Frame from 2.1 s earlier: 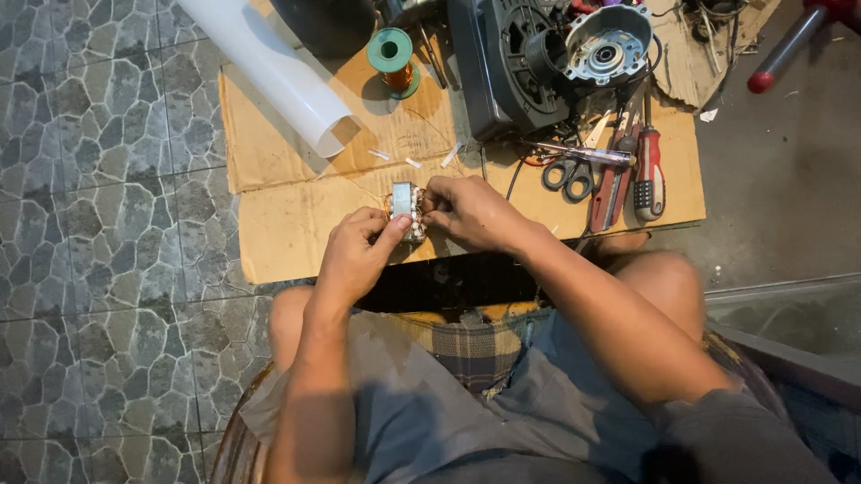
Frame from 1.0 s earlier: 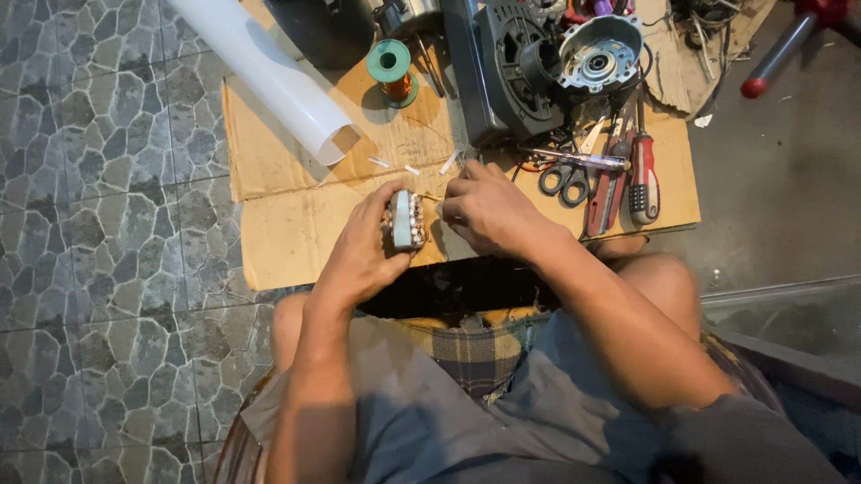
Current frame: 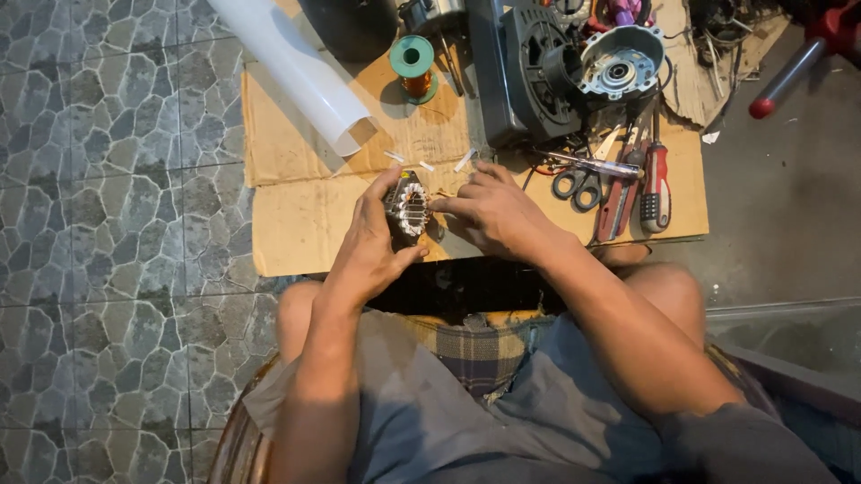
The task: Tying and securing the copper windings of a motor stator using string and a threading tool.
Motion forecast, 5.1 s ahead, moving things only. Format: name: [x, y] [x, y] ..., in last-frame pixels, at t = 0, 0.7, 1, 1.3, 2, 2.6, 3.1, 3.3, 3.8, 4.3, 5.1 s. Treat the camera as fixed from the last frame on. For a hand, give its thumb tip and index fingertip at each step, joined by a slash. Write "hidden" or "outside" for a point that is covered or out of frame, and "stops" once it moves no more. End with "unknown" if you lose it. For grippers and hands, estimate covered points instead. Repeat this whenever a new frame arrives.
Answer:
left hand: [427, 253]/[398, 180] [422, 257]/[398, 175] [405, 257]/[388, 174] [407, 253]/[396, 176] [415, 251]/[403, 182] [415, 247]/[396, 170] [403, 253]/[384, 175] [392, 248]/[377, 179] [390, 221]/[399, 211] [405, 218]/[406, 211] [402, 225]/[404, 216]
right hand: [450, 218]/[440, 208] [445, 235]/[439, 223] [445, 237]/[439, 227] [443, 235]/[439, 231] [458, 210]/[459, 203] [463, 224]/[471, 215] [443, 221]/[451, 215] [436, 214]/[442, 204] [430, 206]/[440, 201] [425, 204]/[434, 203] [439, 214]/[436, 206]

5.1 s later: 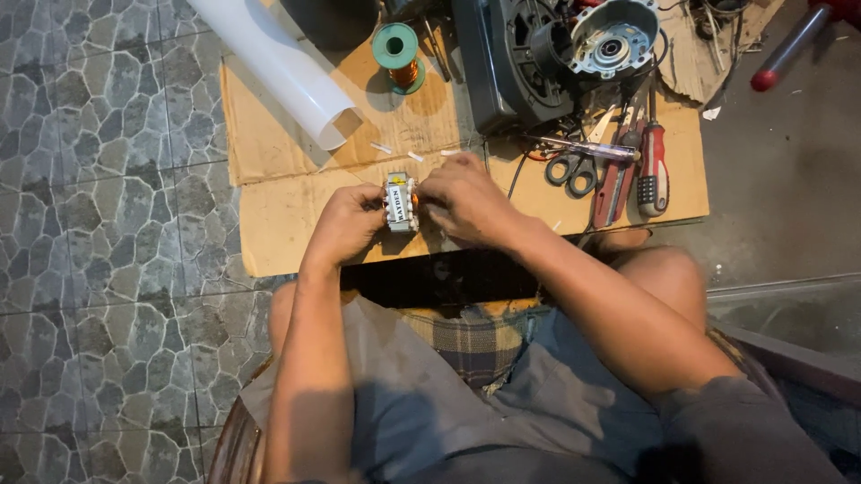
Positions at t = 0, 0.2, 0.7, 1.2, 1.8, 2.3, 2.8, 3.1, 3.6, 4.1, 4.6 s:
right hand: [430, 210]/[427, 202] [445, 199]/[444, 184] [441, 220]/[438, 215] [437, 214]/[439, 217] [435, 204]/[431, 195] [428, 204]/[426, 195] [427, 201]/[432, 196] [430, 207]/[430, 198] [433, 209]/[430, 210] [435, 210]/[435, 203] [429, 202]/[435, 198]

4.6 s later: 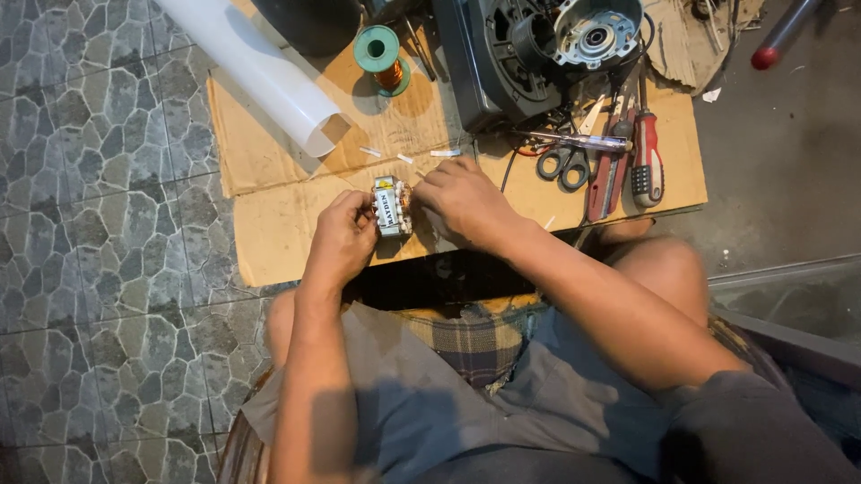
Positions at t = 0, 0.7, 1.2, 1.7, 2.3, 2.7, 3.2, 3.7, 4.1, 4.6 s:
right hand: [420, 204]/[426, 200] [429, 213]/[425, 205] [384, 146]/[382, 142] [387, 134]/[382, 122] [437, 207]/[437, 214] [427, 219]/[425, 213] [428, 220]/[422, 215] [426, 217]/[421, 218] [424, 219]/[418, 220] [419, 211]/[422, 194]

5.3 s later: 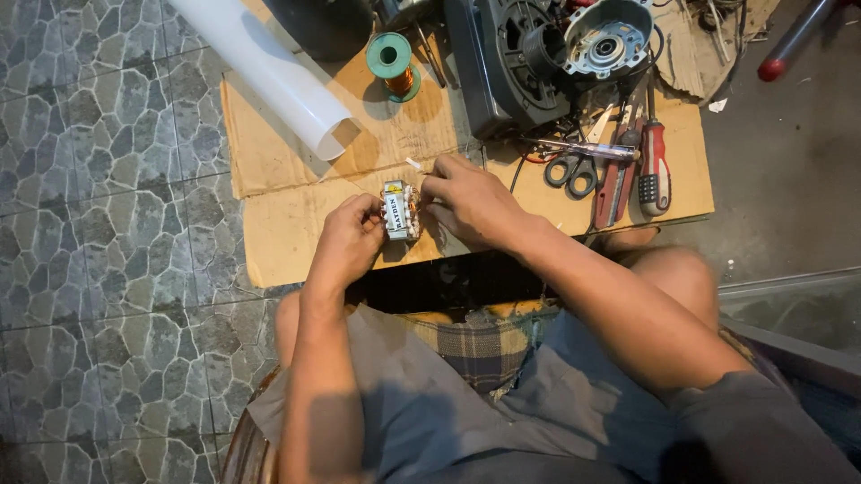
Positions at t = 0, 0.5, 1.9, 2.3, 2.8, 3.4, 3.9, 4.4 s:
motor stator with copper windings: [400, 211] [400, 212] [388, 209] [390, 210] [388, 205] [386, 210] stops
left hand: [386, 228]/[388, 218] [416, 252]/[387, 158] [383, 237]/[379, 189] [383, 237]/[380, 190] [385, 236]/[372, 190] [375, 240]/[367, 187] [373, 242]/[364, 191] [386, 243]/[375, 193]
right hand: [433, 210]/[432, 197] [429, 221]/[431, 213] [427, 215]/[437, 210] [424, 221]/[428, 211] [427, 220]/[420, 207] [359, 79]/[401, 45] [377, 94]/[393, 53] [440, 216]/[436, 205]

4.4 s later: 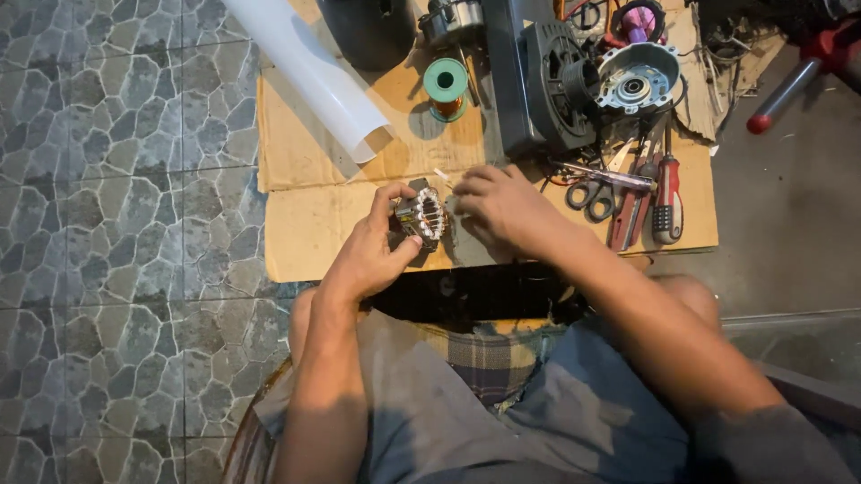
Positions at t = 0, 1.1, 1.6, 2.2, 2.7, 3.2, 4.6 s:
right hand: [468, 224]/[465, 213] [461, 233]/[464, 226] [458, 238]/[452, 234] [468, 234]/[457, 218] [470, 235]/[455, 223] [467, 239]/[455, 231] [472, 236]/[449, 210]

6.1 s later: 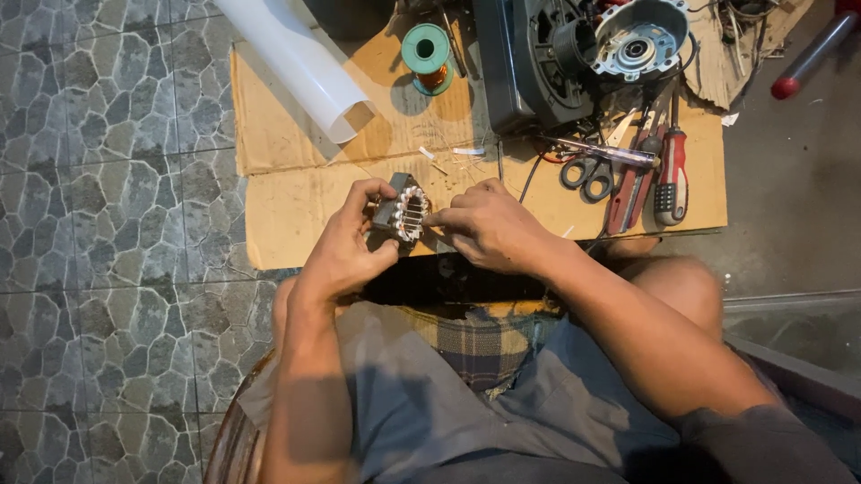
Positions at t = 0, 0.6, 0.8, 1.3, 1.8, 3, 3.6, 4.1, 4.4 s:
motor stator with copper windings: [405, 212] [412, 215] [411, 218] [420, 198] stops
left hand: [395, 247]/[393, 195] [401, 250]/[401, 203] [398, 257]/[395, 200] [400, 238]/[393, 190] [408, 196]/[411, 192] [403, 199]/[407, 194] [400, 203]/[414, 191] [402, 201]/[405, 192] [400, 196]/[406, 194]
right hand: [451, 234]/[438, 228] [448, 237]/[442, 228] [447, 233]/[441, 227] [459, 218]/[446, 207] [454, 215]/[449, 206] [452, 215]/[443, 203] [451, 213]/[445, 206] [447, 215]/[451, 211] [453, 182]/[455, 177]

